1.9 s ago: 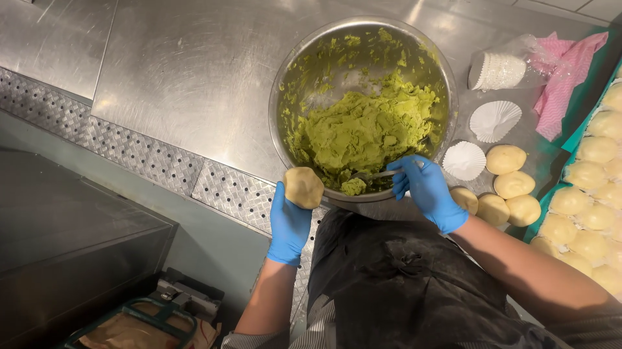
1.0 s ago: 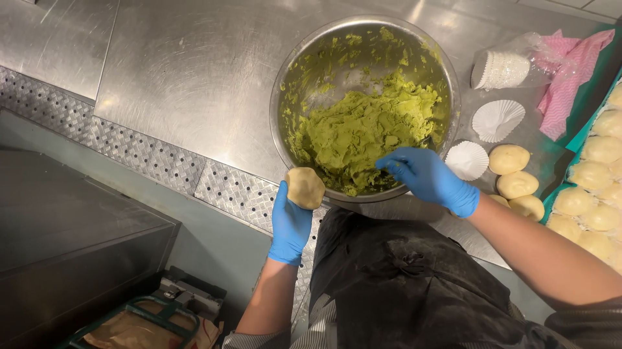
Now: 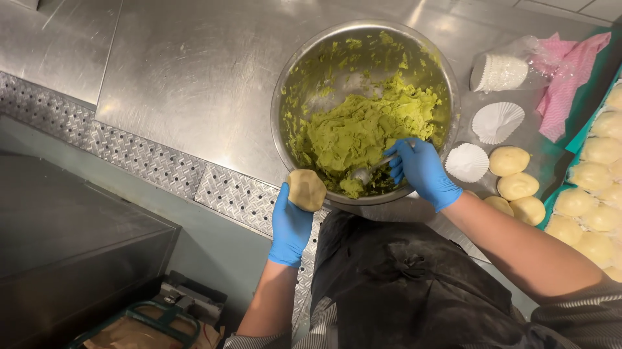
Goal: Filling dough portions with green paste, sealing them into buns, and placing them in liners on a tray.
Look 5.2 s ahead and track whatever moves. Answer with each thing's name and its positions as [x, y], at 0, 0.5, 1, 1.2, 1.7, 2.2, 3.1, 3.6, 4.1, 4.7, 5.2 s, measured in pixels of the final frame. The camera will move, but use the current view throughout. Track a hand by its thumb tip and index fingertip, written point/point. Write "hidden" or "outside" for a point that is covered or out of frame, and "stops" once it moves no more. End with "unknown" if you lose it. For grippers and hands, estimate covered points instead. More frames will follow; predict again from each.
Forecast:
dough portion: [306, 190] [334, 177] [336, 172] [322, 174] [439, 205] outside outside outside outside outside outside
metal spoon: [377, 167] [373, 157] [402, 159] [410, 167] [430, 153] stops
left hand: [283, 184]/[300, 175] [314, 163]/[330, 151] [327, 173]/[328, 157] [316, 176]/[318, 160] [436, 210]/[446, 188] outside outside outside outside outside outside
right hand: [402, 142]/[390, 154] [409, 141]/[390, 151] [462, 157]/[432, 159] [444, 152]/[427, 158] [475, 222]/[468, 205] outside outside outside outside outside outside

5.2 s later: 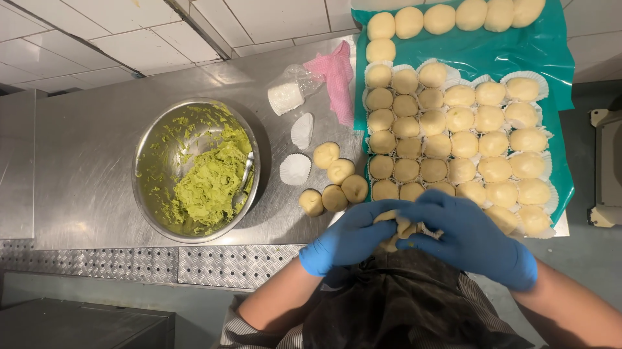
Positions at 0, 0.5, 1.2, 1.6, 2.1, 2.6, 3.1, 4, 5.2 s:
dough portion: [396, 230] [390, 231] [388, 240] [392, 235] [392, 225] [389, 228] [449, 224] [457, 202] [466, 118]
white paper liner: [294, 169] [294, 169] [294, 169] [294, 169] [294, 169] [294, 169] [294, 169] [301, 162] [465, 124]
left hand: [394, 228]/[405, 231] [377, 206]/[404, 196] [400, 208]/[409, 168] [342, 177]/[404, 163] [389, 221]/[379, 161] [389, 195]/[439, 200] [337, 173]/[331, 163] [289, 162]/[284, 151] [421, 169]/[425, 144]
right hand: [404, 240]/[399, 214] [393, 240]/[409, 232] [401, 240]/[412, 238] [402, 233]/[408, 228] [391, 238]/[411, 229] [383, 249]/[404, 237] [465, 181]/[457, 202] [468, 187]/[447, 180] [473, 122]/[467, 101]

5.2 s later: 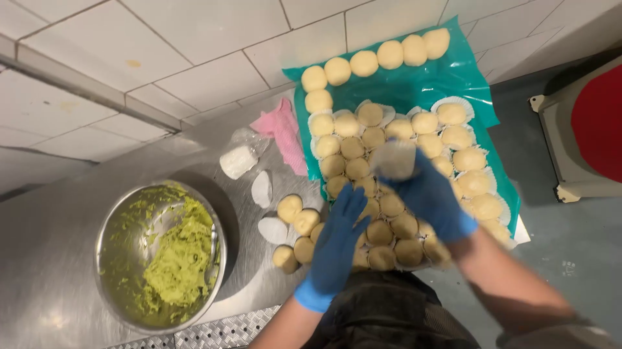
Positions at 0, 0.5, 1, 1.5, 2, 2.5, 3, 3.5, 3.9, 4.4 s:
dough portion: [395, 159] [388, 100] stops
white paper liner: [394, 167] [386, 104] [393, 96] stops
dough portion: [319, 101] [319, 101] [319, 101] [317, 101] [295, 101] [309, 247] [335, 274] [332, 262] [334, 276] [331, 278]
left hand: [360, 224]/[361, 196] [294, 234]/[310, 221] [255, 195]/[248, 193] [258, 227]/[248, 221] [258, 261]/[247, 247] [305, 251]/[290, 227] [319, 272]/[316, 258] [315, 276]/[307, 251] [321, 287]/[317, 265] [317, 296]/[303, 266]
right hand: [400, 163]/[392, 142] [387, 108]/[383, 92] [381, 115]/[383, 99] [317, 90]/[324, 94] [291, 92]/[302, 87] [327, 235]/[314, 203] [334, 276]/[326, 242] [343, 256]/[330, 242] [338, 274]/[329, 246] [338, 269]/[337, 263]

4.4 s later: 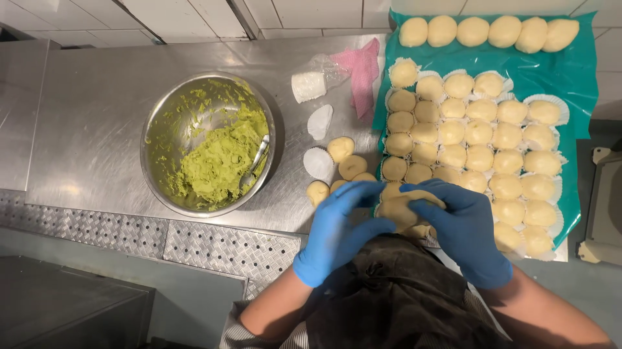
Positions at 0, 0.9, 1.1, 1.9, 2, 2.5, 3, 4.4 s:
metal spoon: [256, 160] [256, 160] [256, 160] [231, 169] [236, 154] [223, 186] [242, 168] [167, 167]
dough portion: [408, 207] [252, 232] [212, 220] [180, 214] [178, 215] [183, 216] [178, 213] [183, 179]
left hand: [392, 217]/[386, 186] [239, 249]/[218, 187] [200, 226]/[215, 212] [153, 220]/[177, 206] [154, 219]/[177, 204] [154, 220]/[179, 206] [149, 218]/[178, 204] [193, 176]/[196, 166]
right hand: [408, 206]/[409, 201] [261, 227]/[260, 225] [194, 198]/[190, 190] [230, 163]/[236, 167] [242, 155]/[240, 155] [219, 184]/[228, 185] [240, 157]/[243, 166] [167, 156]/[170, 167]

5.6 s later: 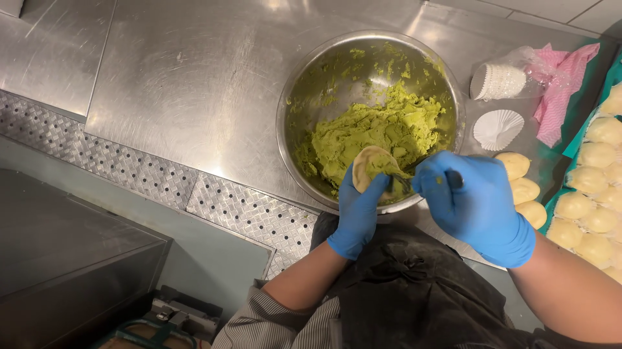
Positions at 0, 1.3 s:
metal spoon: [408, 178] [437, 151]
dough portion: [375, 171] [324, 176]
left hand: [386, 180]/[375, 149] [320, 185]/[324, 160]
right hand: [427, 173]/[423, 186] [468, 141]/[454, 143]

